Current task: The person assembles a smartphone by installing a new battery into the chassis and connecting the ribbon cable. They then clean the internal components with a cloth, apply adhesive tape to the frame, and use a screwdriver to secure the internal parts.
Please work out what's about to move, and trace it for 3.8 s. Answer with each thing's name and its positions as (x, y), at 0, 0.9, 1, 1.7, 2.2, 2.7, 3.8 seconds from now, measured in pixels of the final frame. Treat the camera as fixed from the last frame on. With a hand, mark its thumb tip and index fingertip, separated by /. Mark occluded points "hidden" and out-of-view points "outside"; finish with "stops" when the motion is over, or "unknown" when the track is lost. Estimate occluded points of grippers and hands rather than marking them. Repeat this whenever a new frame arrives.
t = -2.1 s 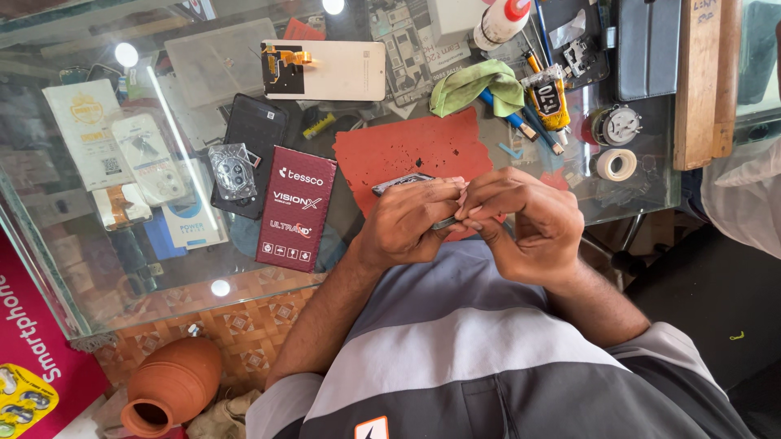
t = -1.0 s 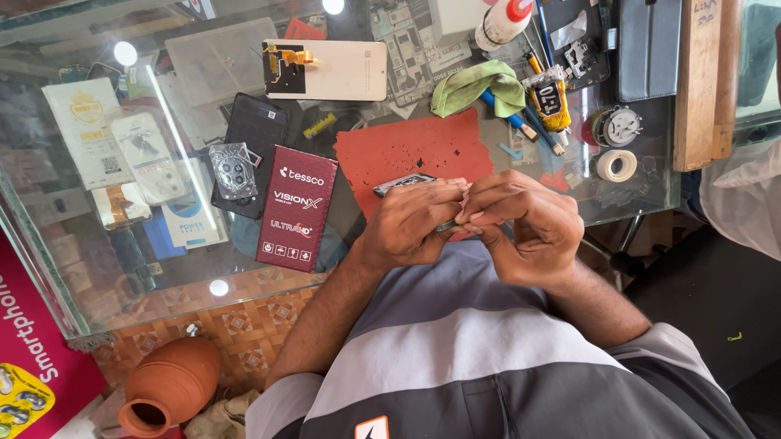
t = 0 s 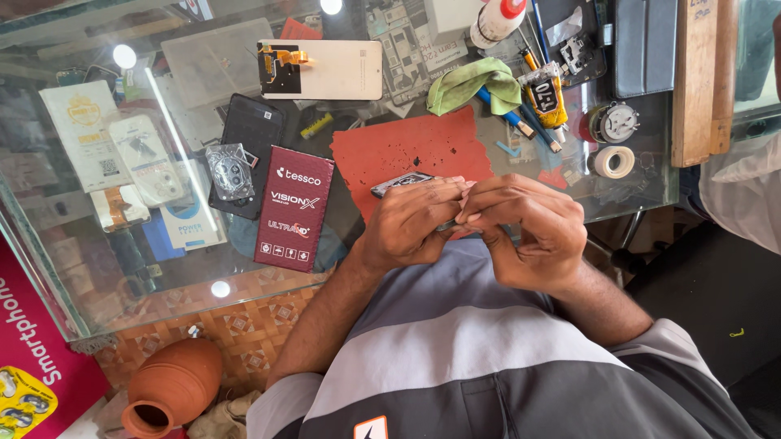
right hand: (474, 215)/(478, 217) (459, 217)/(473, 217) (463, 216)/(473, 220) (456, 214)/(470, 218) (461, 215)/(473, 212) (454, 215)/(464, 223) (458, 208)/(477, 211)

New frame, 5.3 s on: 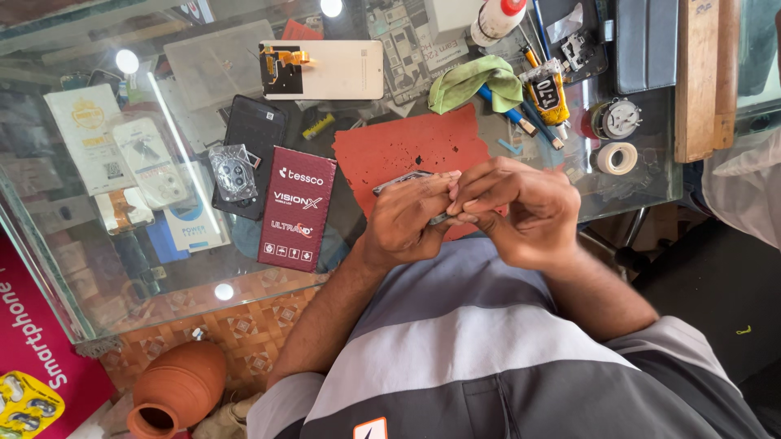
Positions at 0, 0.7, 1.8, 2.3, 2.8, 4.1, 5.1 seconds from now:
left hand: (467, 212)/(451, 197) (461, 197)/(454, 181) (463, 209)/(453, 192) (461, 208)/(451, 191) (458, 199)/(458, 180) (460, 208)/(448, 189) (454, 193)/(456, 179)
right hand: (460, 208)/(476, 206) (457, 200)/(473, 207) (466, 202)/(481, 208) (454, 208)/(470, 212) (471, 200)/(469, 212) (459, 204)/(478, 204) (470, 195)/(463, 203)

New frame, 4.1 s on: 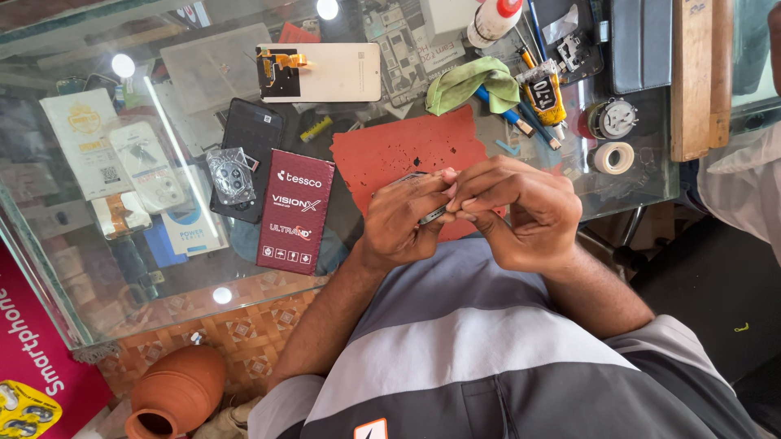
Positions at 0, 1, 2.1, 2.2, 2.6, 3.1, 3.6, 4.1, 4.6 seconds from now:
open smartphone chassis: (426, 199) (430, 197) (434, 200) (434, 199) (429, 197) (403, 198) (405, 174) (424, 174) (422, 173)
maroon Tessco box: (295, 211) (295, 211) (295, 211) (295, 211) (295, 211) (295, 211) (262, 220) (299, 214) (305, 215)
left hand: (456, 208)/(445, 190) (450, 193)/(452, 179) (466, 209)/(458, 196) (466, 213)/(458, 197) (476, 218)/(467, 198) (477, 248)/(450, 212) (317, 192)/(274, 180) (345, 199)/(282, 167) (405, 210)/(378, 152)
right hand: (456, 205)/(475, 204) (467, 195)/(459, 203) (546, 137)/(545, 126) (540, 151)/(531, 134) (521, 175)/(487, 167) (461, 187)/(438, 169) (435, 174)/(421, 139) (439, 208)/(431, 134) (528, 109)/(557, 71)

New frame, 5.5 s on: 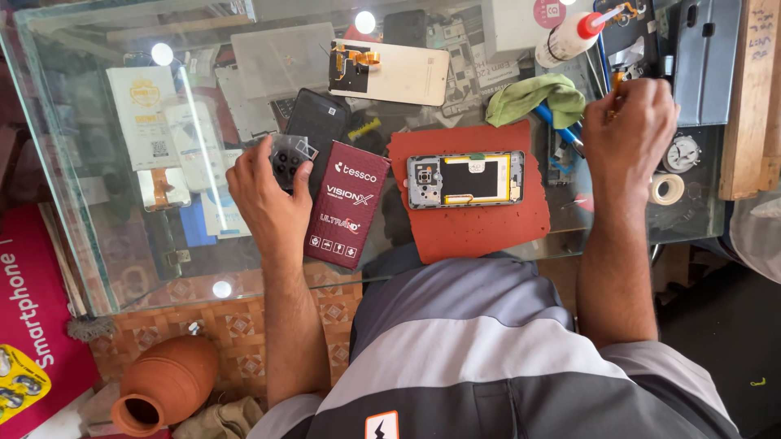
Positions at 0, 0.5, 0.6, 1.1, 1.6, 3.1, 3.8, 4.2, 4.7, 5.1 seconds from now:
maroon Tessco box: (345, 204) (345, 204) (345, 204) (393, 192) (368, 201) (351, 200) stops
camera lens cover in clear wrap: (289, 162) (297, 148) (292, 149) (272, 144) stops
black phone back panel: (310, 144) (310, 144) (310, 144) (310, 144) (327, 146) (318, 141) stops
orange screwdriver: (616, 83) (599, 114) (584, 124) (485, 166) (484, 161) (584, 171) (502, 215) (491, 202) (464, 187) (461, 189)
yellow T-7000 glue tube: (634, 121) (646, 126) (648, 131) (630, 127) stops
left hand: (309, 164)/(269, 138) (307, 152)/(287, 128) (297, 152)/(279, 126) (420, 201)/(373, 154) (394, 220)/(384, 184) (364, 172)/(341, 158) (457, 215)/(433, 191) (462, 198)/(442, 178) (427, 203)/(434, 175) (429, 206)/(433, 177)
right hand: (615, 101)/(619, 96) (600, 131)/(604, 126) (585, 134)/(589, 133) (467, 215)/(479, 152) (482, 213)/(475, 150) (572, 165)/(636, 143) (480, 221)/(531, 221) (481, 206)/(510, 205) (465, 193)/(483, 187) (461, 198)/(475, 189)

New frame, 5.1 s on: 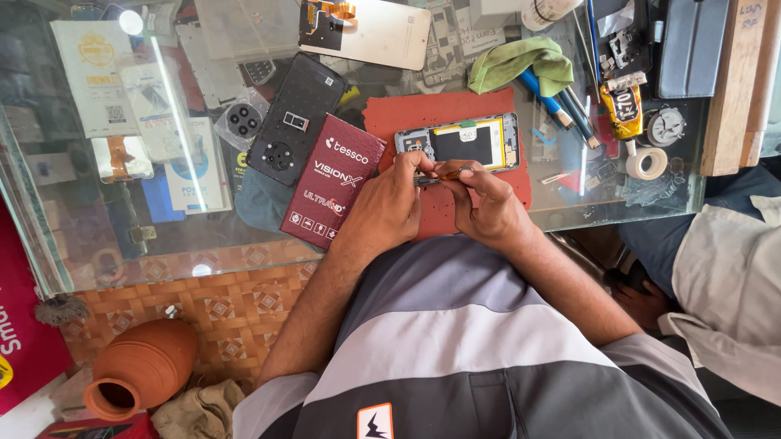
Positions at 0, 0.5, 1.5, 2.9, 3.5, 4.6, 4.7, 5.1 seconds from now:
open smartphone chassis: (456, 149) (456, 149) (456, 149) (460, 153) (455, 128) (499, 183) (498, 183) (489, 173)
orange screwdriver: (453, 174) (451, 171) (449, 170) (541, 114) stops
small SIM card tray: (295, 121) (295, 121) (291, 121) (364, 149) (357, 144) (442, 214) (439, 216) (438, 221)
left hand: (416, 192)/(421, 161) (381, 164)/(383, 141) (296, 122)/(289, 113) (358, 147)/(359, 138) (359, 146)/(354, 129) (448, 192)/(455, 170) (445, 190)/(450, 165) (437, 187)/(441, 181)
right hand: (450, 183)/(465, 175) (434, 180)/(462, 166) (440, 190)/(465, 169) (454, 187)/(446, 122) (454, 148)/(436, 116) (508, 198)/(520, 172) (505, 195)/(519, 171) (501, 188)/(516, 163)

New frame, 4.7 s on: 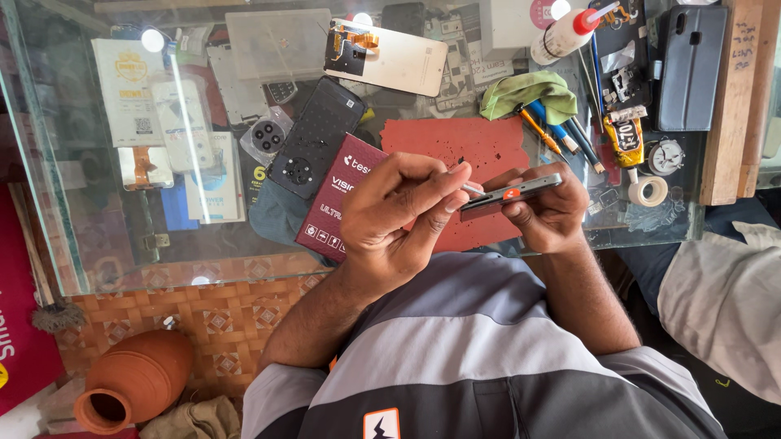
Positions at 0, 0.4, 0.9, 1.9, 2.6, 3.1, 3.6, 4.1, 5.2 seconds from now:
open smartphone chassis: (502, 198) (493, 189) (490, 188) (493, 189) (512, 196) (513, 202) (507, 202) (498, 183) (473, 191)
small SIM card tray: (472, 188) (463, 174) (457, 177) (474, 180) hidden hidden hidden hidden hidden
left hand: (457, 194)/(464, 170) (450, 191)/(455, 184) (436, 178)/(449, 157) (451, 192)/(486, 154) (486, 201)/(486, 184) (480, 207)/(493, 194) (485, 206)/(480, 195) (464, 174)/(469, 164) (437, 186)/(435, 171)
right hand: (509, 209)/(523, 186) (505, 202)/(519, 180) (500, 199)/(512, 175) (500, 199)/(514, 176) (513, 207)/(531, 182) (515, 212)/(532, 193) (508, 213)/(525, 192) (493, 197)/(506, 170) (469, 204)/(476, 175)

